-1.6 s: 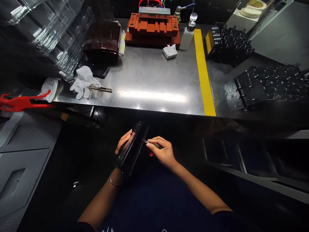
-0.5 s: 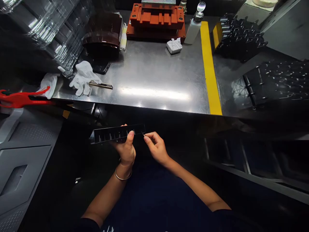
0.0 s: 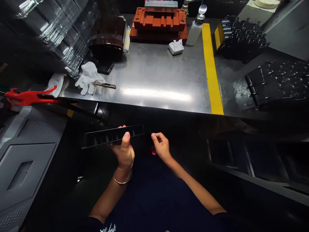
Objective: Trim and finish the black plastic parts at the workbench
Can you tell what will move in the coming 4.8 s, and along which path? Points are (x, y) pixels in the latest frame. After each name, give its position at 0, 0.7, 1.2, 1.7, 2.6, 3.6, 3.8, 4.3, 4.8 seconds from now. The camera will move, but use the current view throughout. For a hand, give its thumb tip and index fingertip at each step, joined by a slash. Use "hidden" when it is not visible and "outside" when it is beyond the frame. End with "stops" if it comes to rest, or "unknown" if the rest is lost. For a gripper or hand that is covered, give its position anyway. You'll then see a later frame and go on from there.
black plastic part with a pale strip: (115, 136) (122, 137) (134, 136) (133, 155) hidden (145, 141) (143, 143) stops
slim metal trimming knife: (152, 134) (156, 131) (154, 151) (160, 130) (159, 130) (164, 132) (169, 136) (171, 138) (167, 140)
left hand: (127, 132)/(113, 129) (128, 137)/(126, 130) (130, 132)/(129, 125) (131, 146)/(140, 140) unknown
right hand: (152, 136)/(152, 138) (154, 134)/(151, 133) (147, 153)/(144, 151) (156, 129)/(155, 130) (157, 129)/(153, 133) (160, 133)/(159, 135) (154, 143)/(163, 143) (155, 149)/(166, 146) (161, 139)/(164, 148)

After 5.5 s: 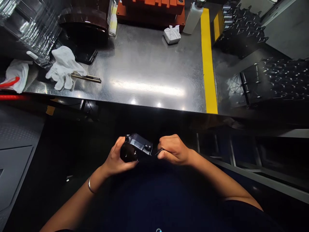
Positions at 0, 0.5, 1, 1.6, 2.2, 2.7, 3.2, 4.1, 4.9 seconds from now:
black plastic part with a pale strip: (137, 148) (137, 151) (139, 149) (131, 146) (129, 135) (125, 145) (129, 146) (127, 148) (128, 151)
slim metal trimming knife: (160, 151) (162, 141) (162, 142) (147, 132) (151, 135) (146, 136) (149, 135) (144, 143) (153, 159)
left hand: (136, 158)/(129, 138) (135, 167)/(136, 140) (137, 166)/(137, 138) (126, 147)/(133, 136) (115, 140)/(112, 131) (122, 141)/(125, 138) (127, 143)/(129, 141) (124, 144)/(126, 141) (128, 154)/(127, 145)
right hand: (157, 158)/(164, 155) (150, 161)/(157, 147) (151, 155)/(160, 149) (140, 136)/(139, 136) (137, 144)/(139, 136) (145, 138)/(140, 136) (147, 136)/(146, 135) (140, 146)/(137, 144) (143, 182)/(155, 168)

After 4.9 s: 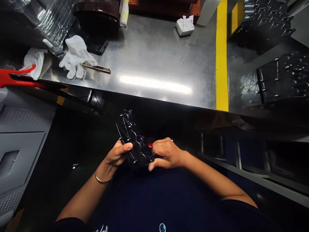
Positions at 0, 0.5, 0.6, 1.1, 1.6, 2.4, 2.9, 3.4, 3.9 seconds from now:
black plastic part with a pale strip: (134, 142) (132, 137) (133, 137) (134, 138) (137, 150) (133, 133) (134, 130) (172, 81) (169, 75)
slim metal trimming knife: (159, 150) (156, 143) (156, 142) (162, 140) (172, 131) (163, 131) (165, 133) (193, 84) (197, 74)
white fabric glove: (77, 57) (77, 57) (77, 57) (77, 57) (77, 57) (77, 57) (77, 57) (71, 57) (119, 49)
left hand: (134, 144)/(133, 136) (135, 136)/(135, 136) (135, 136)/(136, 136) (134, 135)/(137, 136) (134, 147)/(146, 157) (135, 135)/(134, 135) (144, 140)/(146, 139) (85, 50)/(78, 44) (111, 40)/(113, 49)
right hand: (148, 171)/(160, 160) (148, 153)/(156, 148) (149, 152)/(156, 147) (150, 150)/(159, 149) (161, 145)/(155, 129) (152, 130)/(151, 134) (153, 139)/(150, 126) (181, 82)/(182, 83) (176, 71)/(173, 69)

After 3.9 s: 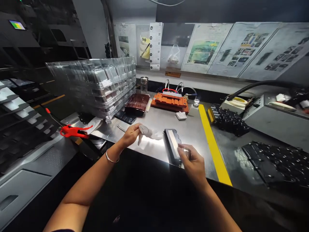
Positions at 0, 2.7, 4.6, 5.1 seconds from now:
slim metal trimming knife: (189, 154) (155, 194) (231, 118) (237, 109)
right hand: (177, 150)/(175, 147) (152, 196)/(150, 200) (232, 102)/(230, 105) (235, 97)/(235, 99)

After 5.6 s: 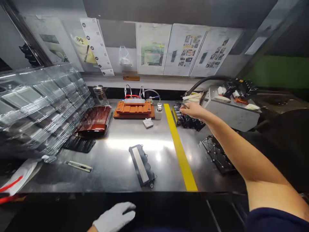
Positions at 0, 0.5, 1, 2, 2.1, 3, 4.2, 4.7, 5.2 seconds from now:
black plastic part with a pale strip: (142, 166) (136, 164) outside outside outside outside outside outside outside
slim metal trimming knife: (185, 106) (150, 175) outside outside outside outside outside outside outside
left hand: (132, 217)/(133, 216) (144, 177)/(146, 175) outside outside outside outside outside outside outside
right hand: (180, 114)/(180, 115) (142, 181)/(145, 180) outside outside outside outside outside outside outside

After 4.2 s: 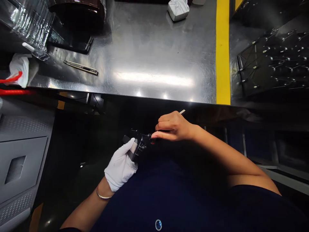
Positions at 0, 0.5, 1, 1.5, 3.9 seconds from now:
black plastic part with a pale strip: (137, 144) (138, 143) (127, 135) (136, 136) hidden
slim metal trimming knife: (168, 124) (169, 136) (149, 132) (159, 125) (162, 135)
left hand: (132, 141)/(138, 137) (134, 141)/(138, 136) (126, 137)/(128, 127) (128, 136)/(132, 126) unknown
right hand: (153, 138)/(162, 135) (160, 147)/(169, 148) (145, 132)/(145, 135) (156, 126)/(154, 129) (151, 131)/(151, 131)

